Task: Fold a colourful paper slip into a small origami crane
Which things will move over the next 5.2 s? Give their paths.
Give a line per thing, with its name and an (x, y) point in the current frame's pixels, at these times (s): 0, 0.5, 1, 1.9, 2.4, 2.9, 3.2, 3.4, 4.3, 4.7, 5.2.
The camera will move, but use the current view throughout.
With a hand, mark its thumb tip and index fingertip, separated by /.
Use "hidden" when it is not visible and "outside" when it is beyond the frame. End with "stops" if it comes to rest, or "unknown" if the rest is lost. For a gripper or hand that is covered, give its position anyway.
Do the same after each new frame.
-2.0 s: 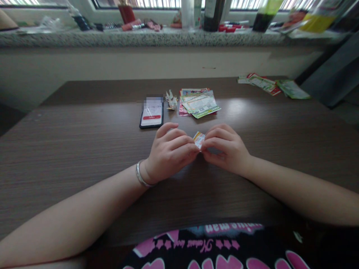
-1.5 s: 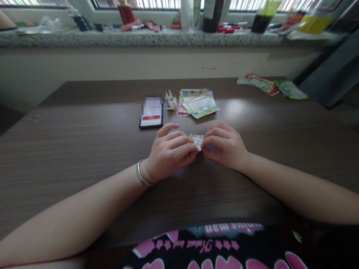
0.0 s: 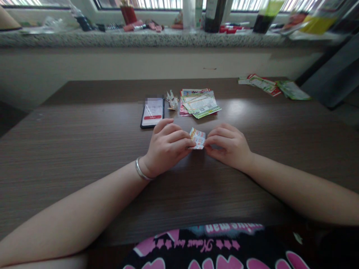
colourful folded paper slip: (198, 139) (196, 135) (198, 138) (199, 147) (199, 143) stops
left hand: (195, 147)/(194, 146) (189, 141)/(194, 143) (190, 148)/(198, 149) (181, 157)/(195, 152) (190, 151)/(192, 144) (189, 150)/(192, 146) (191, 150)/(191, 145) (192, 150)/(191, 141) (191, 151)/(190, 138) (192, 154)/(191, 142) (193, 152)/(193, 141)
right hand: (205, 146)/(204, 147) (208, 140)/(206, 141) (208, 140)/(202, 136) (213, 143)/(212, 144) (210, 148)/(207, 146) (209, 147)/(208, 147) (207, 147)/(207, 145) (206, 148)/(203, 140) (206, 149)/(203, 141) (205, 149)/(203, 141) (205, 145)/(203, 137)

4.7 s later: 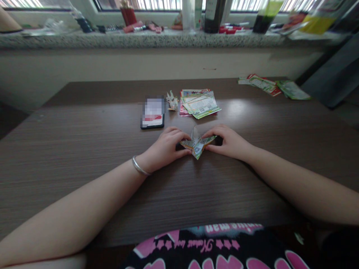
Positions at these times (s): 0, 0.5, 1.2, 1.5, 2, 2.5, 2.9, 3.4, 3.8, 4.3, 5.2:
colourful folded paper slip: (197, 144) (199, 143) (199, 136) (197, 134) (198, 132) (198, 132) (198, 131) (198, 132) stops
left hand: (192, 153)/(191, 142) (193, 151)/(192, 141) (186, 147)/(193, 130) (193, 146)/(185, 122) (190, 141)/(189, 128) (192, 140)/(188, 125) (191, 138)/(188, 140) (188, 138)/(188, 139) (191, 139)/(192, 139) (194, 139)/(194, 136) (189, 138)/(190, 140)
right hand: (205, 148)/(203, 141) (205, 145)/(202, 136) (208, 137)/(206, 134) (207, 140)/(205, 137) (206, 138)/(208, 137) (204, 138)/(212, 134) (205, 137)/(210, 134) (204, 137)/(206, 136) (204, 138)/(205, 139) (204, 139)/(205, 139) (205, 136)/(205, 138)

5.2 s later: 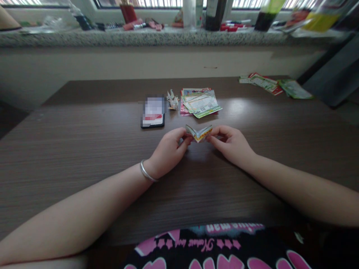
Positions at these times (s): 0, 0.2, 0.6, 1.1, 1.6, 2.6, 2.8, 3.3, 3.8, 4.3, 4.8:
colourful folded paper slip: (199, 135) (199, 137) (199, 136) (200, 135) (200, 135) (200, 136) (199, 136) (200, 139) (200, 141) (200, 142) (201, 144)
left hand: (191, 139)/(192, 141) (193, 141)/(191, 145) (195, 140)/(197, 141) (195, 141)/(196, 142) (196, 141)/(197, 142) (198, 145)/(199, 146) (198, 144)/(199, 145) (197, 142)/(196, 144) (196, 140)/(195, 141) (197, 141)/(197, 140) (197, 145)/(197, 144)
right hand: (206, 137)/(207, 139) (205, 138)/(206, 140) (202, 141)/(204, 139) (201, 143)/(204, 138) (201, 143)/(204, 137) (198, 147)/(199, 140) (199, 145)/(200, 139) (199, 141)/(199, 142) (200, 143)/(204, 142) (202, 142)/(205, 142) (205, 146)/(205, 145)

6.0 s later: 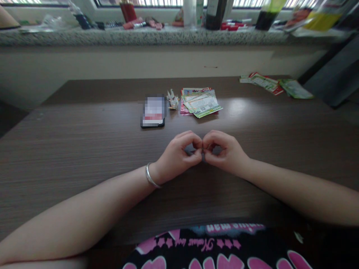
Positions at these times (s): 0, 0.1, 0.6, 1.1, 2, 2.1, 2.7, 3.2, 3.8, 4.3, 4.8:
colourful folded paper slip: (203, 149) (202, 150) (201, 148) (201, 149) (200, 150) (199, 150) (200, 145) (202, 142) stops
left hand: (199, 151)/(200, 152) (199, 151)/(200, 152) (200, 146)/(199, 146) (200, 146)/(199, 145) (202, 147)/(200, 142) (202, 147)/(194, 145) (197, 148)/(199, 142) (196, 154)/(205, 148) (194, 161)/(203, 152) (192, 159)/(205, 150) (193, 161)/(207, 149)
right hand: (205, 154)/(205, 153) (205, 152)/(206, 153) (203, 147)/(204, 146) (201, 147)/(204, 145) (201, 144)/(208, 141) (201, 144)/(208, 142) (203, 144)/(204, 141) (204, 143)/(203, 142) (208, 150)/(200, 148) (211, 149)/(201, 140) (209, 145)/(201, 137)

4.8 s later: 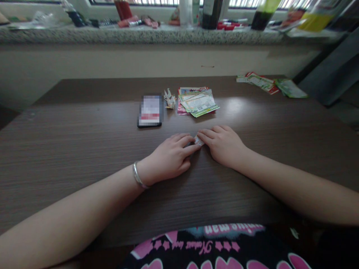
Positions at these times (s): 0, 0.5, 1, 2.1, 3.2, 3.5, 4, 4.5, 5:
colourful folded paper slip: (198, 140) (200, 140) (200, 139) (196, 146) stops
left hand: (189, 159)/(203, 147) (191, 159)/(203, 147) (192, 155)/(201, 143) (189, 150)/(189, 146) (192, 146)/(191, 140) (190, 147)/(190, 146) (191, 145)/(187, 147) (185, 147)/(183, 148) (185, 146)/(182, 148)
right hand: (206, 143)/(198, 135) (206, 143)/(199, 135) (209, 149)/(202, 145) (204, 149)/(201, 148) (201, 146)/(197, 141) (201, 147)/(200, 146) (200, 146)/(201, 147) (207, 147)/(208, 148) (207, 146)/(208, 148)

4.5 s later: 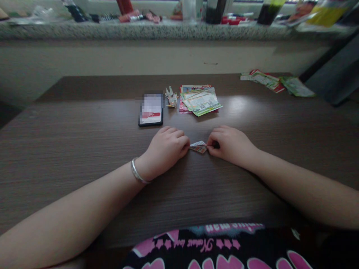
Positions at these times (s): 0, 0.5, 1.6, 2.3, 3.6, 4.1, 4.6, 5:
left hand: (188, 146)/(185, 148) (188, 146)/(184, 147) (195, 147)/(194, 147) (195, 149)/(193, 150) (183, 155)/(187, 157) (184, 146)/(189, 142) (188, 154)/(199, 145) (189, 157)/(199, 146)
right hand: (210, 147)/(211, 148) (210, 146)/(211, 147) (205, 141)/(203, 140) (204, 150)/(203, 151) (213, 155)/(205, 152) (210, 157)/(202, 153) (207, 157)/(196, 146) (208, 151)/(198, 142)

